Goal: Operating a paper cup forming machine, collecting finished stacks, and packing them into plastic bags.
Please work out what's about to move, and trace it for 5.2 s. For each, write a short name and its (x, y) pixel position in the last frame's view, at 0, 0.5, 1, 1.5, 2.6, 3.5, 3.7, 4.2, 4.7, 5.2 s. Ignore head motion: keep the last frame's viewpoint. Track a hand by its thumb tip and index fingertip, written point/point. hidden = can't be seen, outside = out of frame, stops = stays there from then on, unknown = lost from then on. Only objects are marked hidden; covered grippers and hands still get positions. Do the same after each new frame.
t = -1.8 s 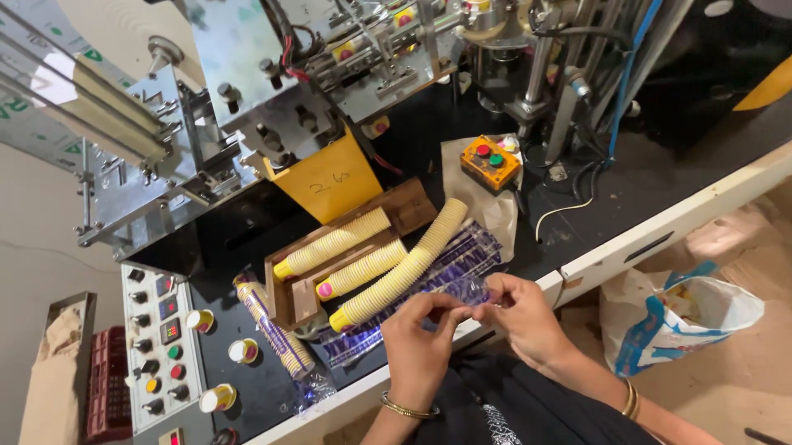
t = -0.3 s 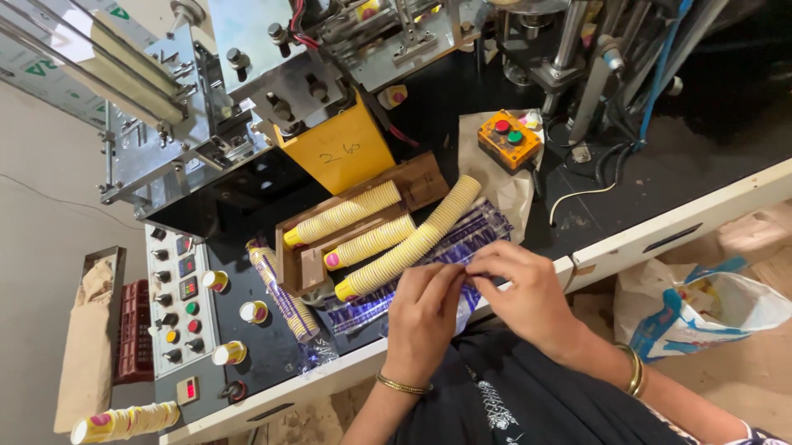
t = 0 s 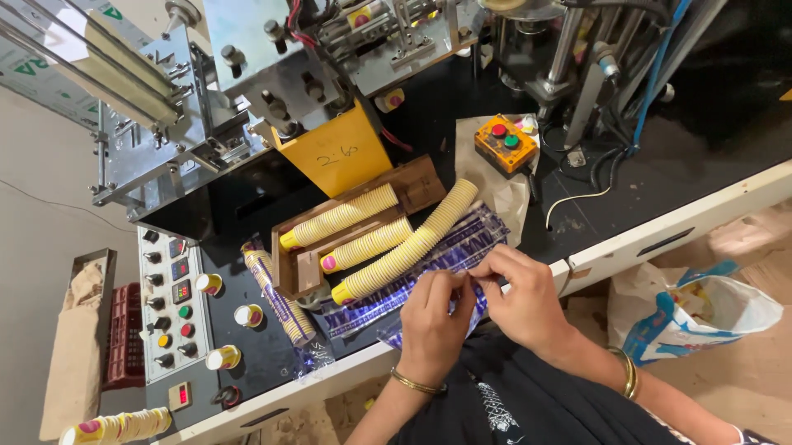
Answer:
stack of yellow paper cups: (339, 216) (339, 216) (339, 216) (346, 220) (313, 293) (426, 318) (439, 318) (485, 296) (511, 371) (513, 325)
clear plastic sleeve with purple print: (465, 299) (450, 281) (452, 252) (443, 232) (411, 218) (391, 174) (405, 185) (487, 282) (526, 377) (527, 335)
left hand: (468, 279)/(459, 281) (416, 261)/(411, 260) (352, 265)/(342, 251) (296, 243)/(298, 236) (289, 205)/(303, 183) (418, 225)/(414, 188) (406, 230)/(400, 213) (464, 393)/(453, 391) (514, 326)/(493, 318) (517, 300)/(506, 284)
right hand: (480, 272)/(482, 270) (480, 274)/(480, 270) (467, 199)/(463, 198) (408, 202)/(411, 207) (421, 185)/(411, 177) (425, 202)/(431, 200) (458, 221)/(468, 226) (549, 383)/(559, 388) (543, 354)/(556, 339) (560, 330)/(585, 319)

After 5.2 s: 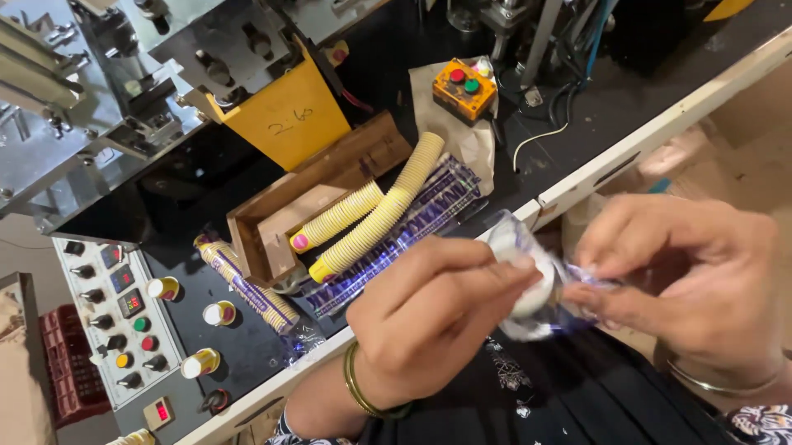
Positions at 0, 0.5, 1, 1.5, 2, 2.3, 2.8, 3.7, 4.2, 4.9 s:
stack of yellow paper cups: (530, 284) (493, 296) (455, 286) (461, 305) (479, 251) (499, 252) (482, 256) (464, 248) (444, 250) (341, 420)
clear plastic sleeve with purple print: (535, 290) (505, 296) (463, 278) (461, 302) (485, 253) (499, 252) (484, 261) (466, 261) (451, 258) (341, 420)
left hand: (521, 256)/(512, 240) (495, 262)/(492, 245) (418, 279)/(424, 279) (461, 280)/(477, 278) (476, 256)/(486, 243) (476, 250)/(483, 232) (464, 266)/(474, 257) (451, 269)/(452, 264) (447, 264)/(449, 254) (353, 422)/(330, 402)
right hand: (562, 278)/(588, 261) (544, 279)/(553, 268) (528, 272)/(515, 269) (468, 314)/(460, 301) (488, 267)/(492, 251) (493, 267)/(505, 257) (492, 266)/(496, 259) (478, 256)/(474, 245) (463, 276)/(472, 266) (385, 345)/(378, 347)

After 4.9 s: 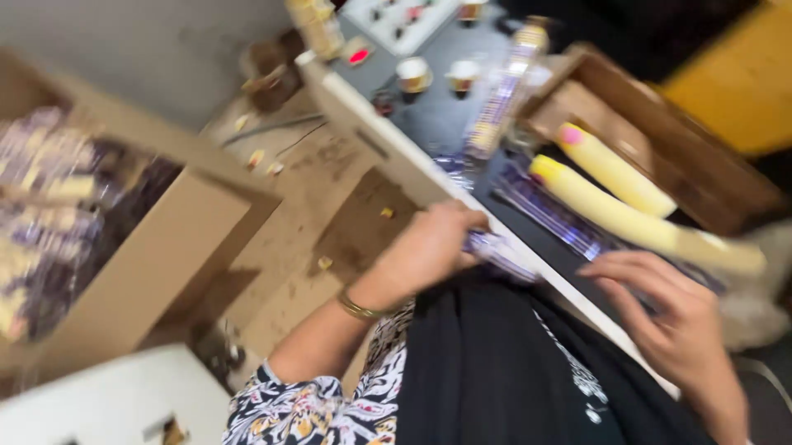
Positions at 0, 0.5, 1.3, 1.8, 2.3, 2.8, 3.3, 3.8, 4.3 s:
stack of yellow paper cups: (497, 252) (37, 149) hidden hidden hidden hidden hidden hidden hidden
clear plastic sleeve with purple print: (497, 252) (37, 149) hidden hidden hidden hidden hidden hidden hidden
long stack of yellow paper cups: (631, 222) (631, 222) (623, 231) (656, 133) (654, 113) (631, 94) (654, 79) stops
left hand: (479, 257)/(489, 228) (227, 164)/(201, 135) (557, 164)/(582, 151) (579, 70)/(618, 35) (656, 125)/(680, 99) (679, 147)/(716, 116) (582, 128)/(611, 104) (556, 174)/(579, 158) (532, 202)/(539, 199)
right hand: (602, 283)/(591, 274) (614, 263)/(615, 233) (730, 259)/(755, 256) (739, 206)/(781, 208) (687, 156)/(741, 130) (682, 157)/(721, 132) (667, 203)/(707, 188) (641, 202)/(671, 193) (608, 239)/(619, 238)

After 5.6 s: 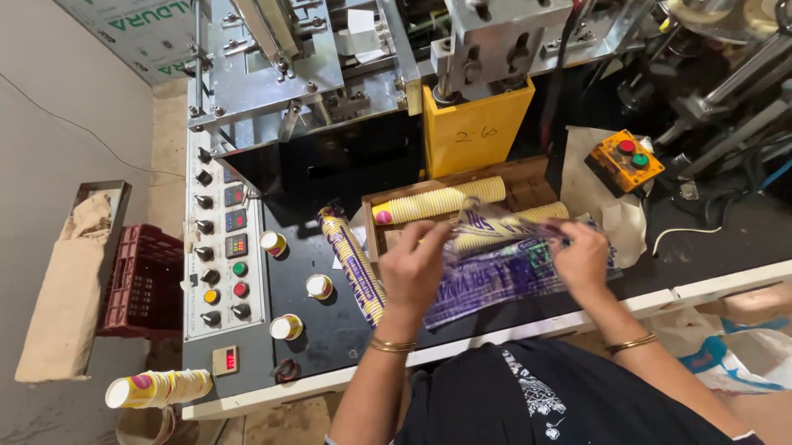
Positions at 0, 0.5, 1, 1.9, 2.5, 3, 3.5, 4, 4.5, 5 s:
clear plastic sleeve with purple print: (507, 230) (585, 192) (687, 186) (631, 278) (672, 364) (679, 369) (684, 392) (697, 387) (686, 396) (728, 397)
left hand: (444, 234)/(448, 227) (442, 232)/(444, 217) (484, 288)/(468, 253) (609, 283)/(631, 263) (652, 336)/(644, 348) (658, 360)/(653, 361) (662, 363)/(633, 365) (665, 353)/(650, 358) (682, 369)/(678, 363) (721, 368)/(723, 363)
right hand: (549, 240)/(543, 224) (702, 176)/(719, 159) (789, 176)/(785, 145) (645, 298)/(654, 248) (709, 339)/(701, 344) (700, 350)/(690, 349) (705, 374)/(692, 359) (740, 366)/(745, 351) (692, 368)/(694, 369) (732, 362)/(735, 357)

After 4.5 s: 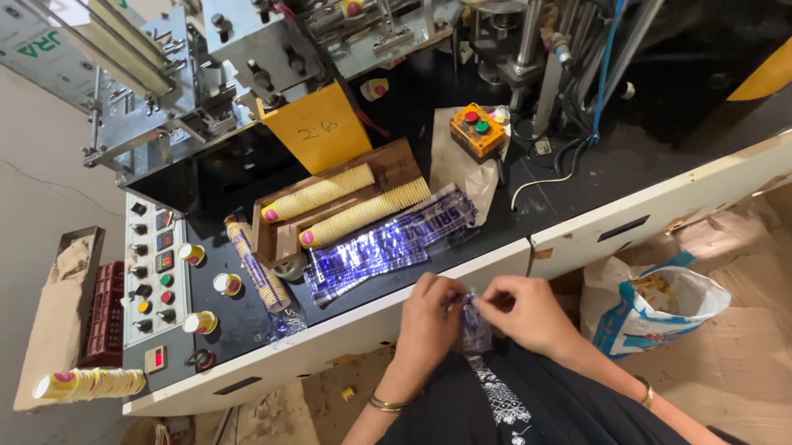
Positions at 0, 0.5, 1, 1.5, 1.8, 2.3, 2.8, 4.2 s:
long stack of yellow paper cups: (318, 194) (318, 194) (318, 194) (318, 194) (318, 194) (313, 199) (314, 203) (364, 260)
clear plastic sleeve with purple print: (473, 324) (483, 314) (481, 277) (474, 260) (450, 241) (411, 225) (406, 231) (346, 157)
left hand: (464, 301)/(457, 296) (475, 291)/(473, 286) (430, 267)/(425, 278) (416, 275)/(406, 248) (300, 235)/(296, 225) (276, 224)/(264, 205) (267, 223)/(266, 212) (356, 165)/(369, 141)
right hand: (480, 300)/(488, 302) (492, 286)/(489, 280) (495, 275)/(492, 271) (467, 223)/(456, 225) (418, 193)/(414, 193) (367, 184)/(372, 191) (380, 194)/(384, 203) (380, 122)/(392, 121)

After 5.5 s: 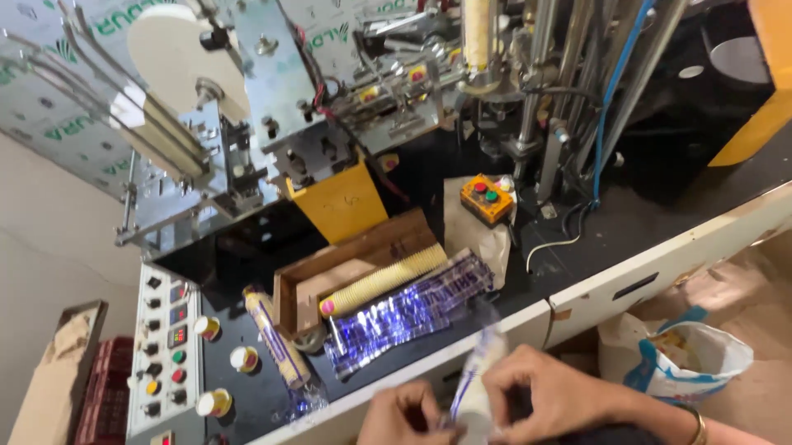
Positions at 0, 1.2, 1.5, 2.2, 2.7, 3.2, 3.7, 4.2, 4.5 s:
long stack of yellow paper cups: (475, 389) (473, 366) (465, 399) (476, 382) (425, 414) outside outside outside outside
clear plastic sleeve with purple print: (478, 377) (474, 375) (464, 399) (478, 383) (438, 413) outside outside outside outside
left hand: (454, 413)/(428, 420) (437, 391)/(440, 378) (438, 365)/(455, 395) (479, 393)/(486, 376) (425, 421)/(425, 413) outside outside outside outside
right hand: (501, 436)/(515, 422) (508, 364)/(504, 359) (519, 415)/(510, 405) (494, 396)/(487, 373) (447, 425)/(444, 406) outside outside outside outside

